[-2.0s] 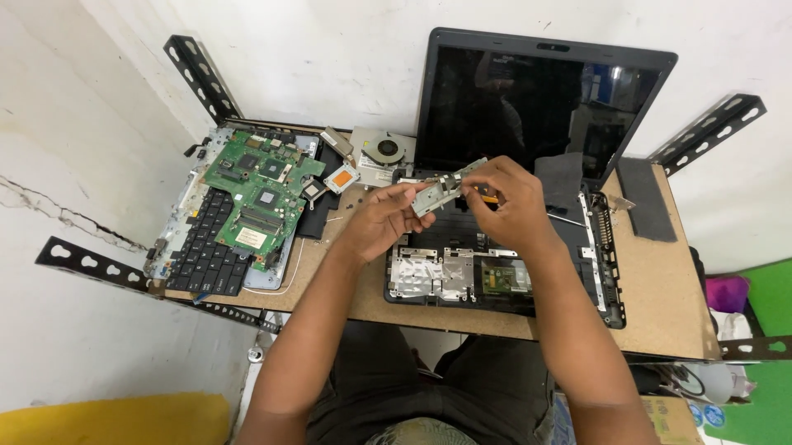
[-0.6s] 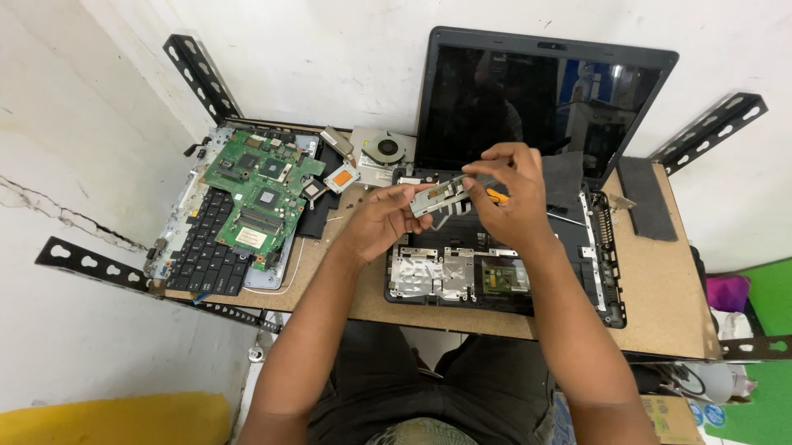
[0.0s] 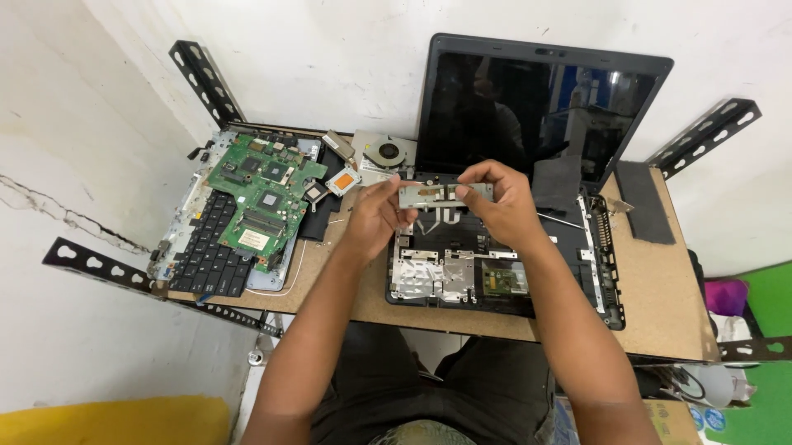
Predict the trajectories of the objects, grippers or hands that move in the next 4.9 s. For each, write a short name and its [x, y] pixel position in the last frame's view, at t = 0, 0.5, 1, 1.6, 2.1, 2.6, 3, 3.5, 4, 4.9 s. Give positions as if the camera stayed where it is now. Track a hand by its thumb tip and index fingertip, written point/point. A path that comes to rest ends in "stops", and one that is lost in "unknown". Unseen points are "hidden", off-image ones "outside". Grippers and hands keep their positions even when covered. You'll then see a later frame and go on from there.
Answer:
silver metal bracket with small circuit board and ribbon cables: [444, 194] [444, 191] [442, 192] [438, 199] [437, 196] [436, 194] [451, 182] [447, 179] [444, 179] [441, 175]
left hand: [394, 179]/[417, 182] [366, 191]/[378, 205] [359, 171]/[382, 192] [426, 195]/[430, 200] [424, 193]/[427, 197] [424, 192]/[425, 195] [433, 184]/[439, 187] [429, 171]/[434, 173] [426, 174]/[425, 173] [389, 151]/[385, 153]
right hand: [459, 185]/[461, 178] [458, 182]/[461, 180] [457, 181]/[462, 180] [451, 186]/[458, 180] [456, 185]/[456, 176] [459, 183]/[461, 172] [475, 171]/[484, 162] [473, 170]/[481, 165] [471, 172]/[475, 165] [484, 167]/[482, 159]

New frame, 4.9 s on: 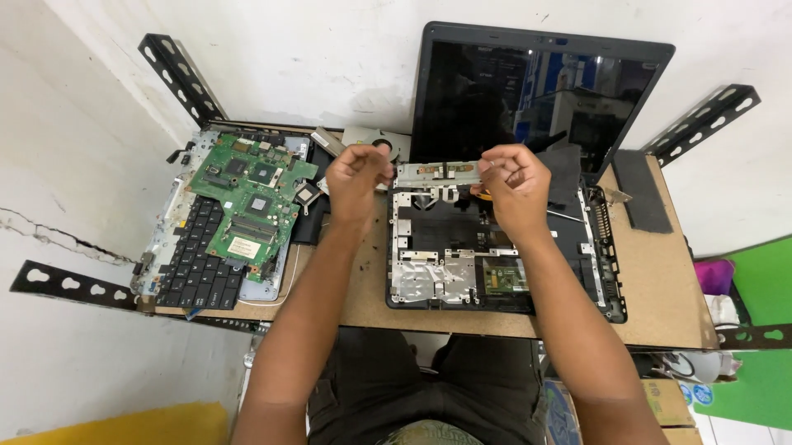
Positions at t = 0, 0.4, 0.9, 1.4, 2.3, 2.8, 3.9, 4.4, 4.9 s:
silver metal bracket with small circuit board and ribbon cables: [439, 174] [438, 177] [438, 181] [445, 181] [445, 181] [445, 181] [445, 185] [420, 162] [412, 155]
orange and black screwdriver: [553, 213] [553, 213] [553, 213] [553, 213] [553, 213] [553, 213] [553, 213] [553, 213] [498, 198]
left hand: [384, 150]/[380, 152] [357, 153]/[359, 139] [356, 146]/[377, 187] [418, 171]/[427, 163] [422, 179]/[426, 169] [421, 180]/[426, 168] [423, 179]/[428, 176] [397, 164]/[399, 160] [387, 158]/[390, 157]
right hand: [484, 164]/[482, 156] [480, 166]/[478, 158] [477, 167]/[478, 159] [477, 166]/[477, 162] [467, 170]/[473, 163] [467, 167]/[473, 163] [473, 172]/[477, 167] [487, 163]/[491, 158] [487, 205]/[484, 189]

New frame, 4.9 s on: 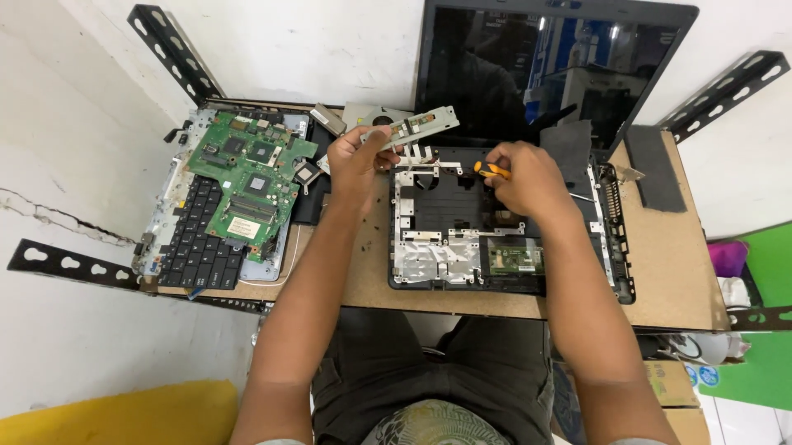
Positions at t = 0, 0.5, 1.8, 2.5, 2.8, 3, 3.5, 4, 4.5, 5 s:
silver metal bracket with small circuit board and ribbon cables: [413, 127] [397, 122] [434, 175] [434, 171] [440, 172] [447, 176] stops
orange and black screwdriver: [504, 174] [541, 132] [536, 132] [539, 130] [539, 128] [538, 128] [535, 129] [539, 123] [534, 124] [517, 123]
left hand: [388, 134]/[391, 132] [377, 127]/[380, 126] [409, 167]/[417, 164] [412, 168]/[410, 161] [419, 166]/[431, 154] [438, 191]/[448, 165] [443, 189]/[446, 176] [436, 171]/[439, 160] [434, 162]/[435, 149] [414, 144]/[416, 133]
right hand: [492, 182]/[490, 166] [543, 140]/[562, 106] [594, 114]/[581, 99] [595, 110]/[581, 100] [594, 111]/[583, 102] [593, 111]/[582, 103] [590, 112]/[579, 103] [596, 115]/[586, 105] [591, 118]/[582, 106] [550, 120]/[562, 111]

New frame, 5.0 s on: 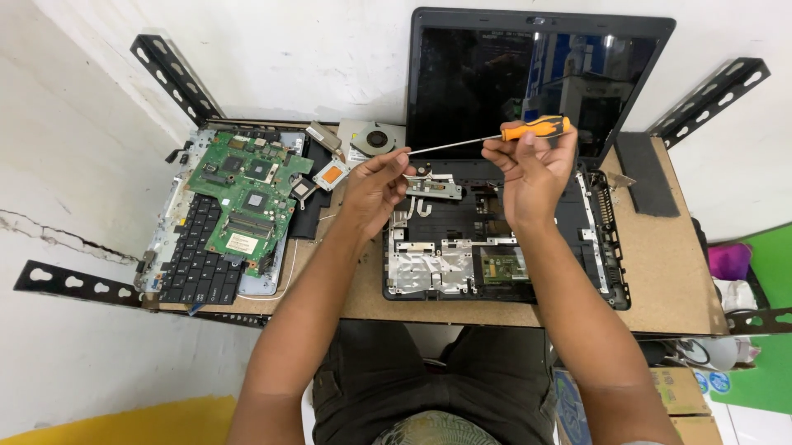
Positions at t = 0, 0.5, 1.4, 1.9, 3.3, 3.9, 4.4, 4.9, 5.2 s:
orange and black screwdriver: [501, 135] [497, 141] [494, 143] [519, 134] [495, 150] [492, 151] [492, 152] [479, 164] [476, 166]
left hand: [404, 158]/[406, 147] [398, 154]/[402, 145] [392, 152]/[399, 140] [416, 184]/[416, 160] [425, 195]/[423, 176] stops
right hand: [534, 131]/[546, 122] [510, 135]/[531, 124] [507, 136]/[526, 133] [534, 121]/[552, 119] [492, 145]/[511, 120] [489, 149]/[506, 125] [488, 151]/[506, 123] [473, 164]/[494, 120] [475, 168]/[509, 117]

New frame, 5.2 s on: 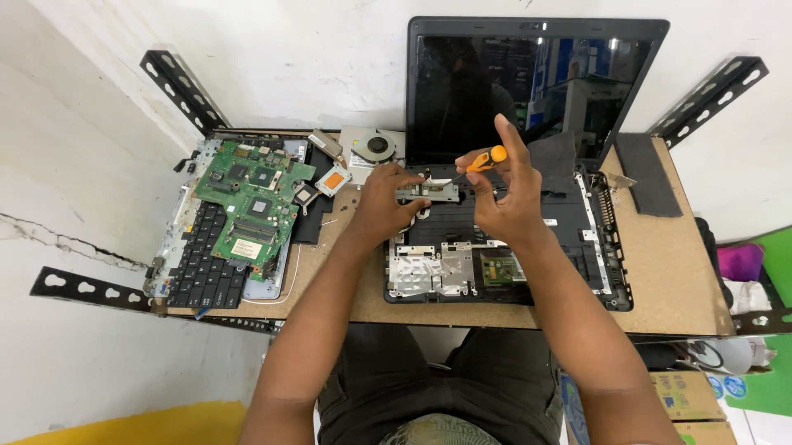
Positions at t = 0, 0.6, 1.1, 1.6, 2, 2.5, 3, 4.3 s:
orange and black screwdriver: [471, 167] [473, 170] [467, 159] [463, 148] [461, 147] [455, 142] [444, 138] [449, 139]
right hand: [471, 170]/[502, 118] [472, 170]/[505, 124] [469, 150]/[476, 121] [463, 129]/[478, 112] [467, 128]/[466, 116] [460, 123]/[456, 98] [460, 120]/[443, 101] [453, 122]/[447, 101]

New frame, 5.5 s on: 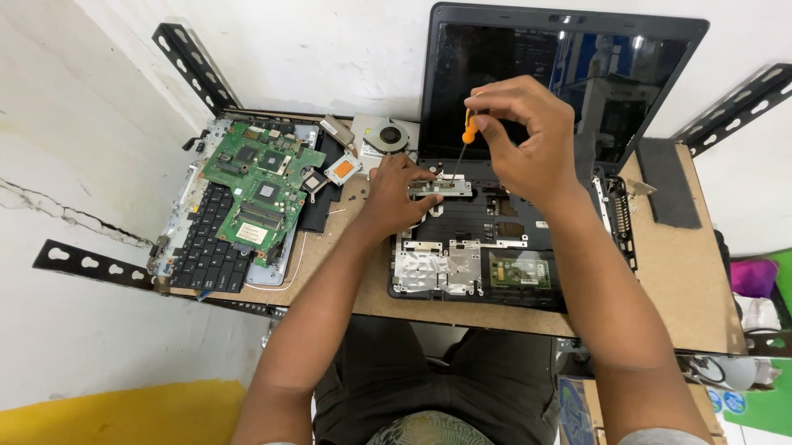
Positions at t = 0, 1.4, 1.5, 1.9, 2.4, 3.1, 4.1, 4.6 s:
right hand: [474, 111]/[469, 105] [460, 127]/[479, 109] [465, 119]/[483, 107] [465, 117]/[486, 112] [465, 128]/[465, 105] [467, 121]/[493, 113] [465, 120]/[488, 103] [474, 115]/[469, 96]

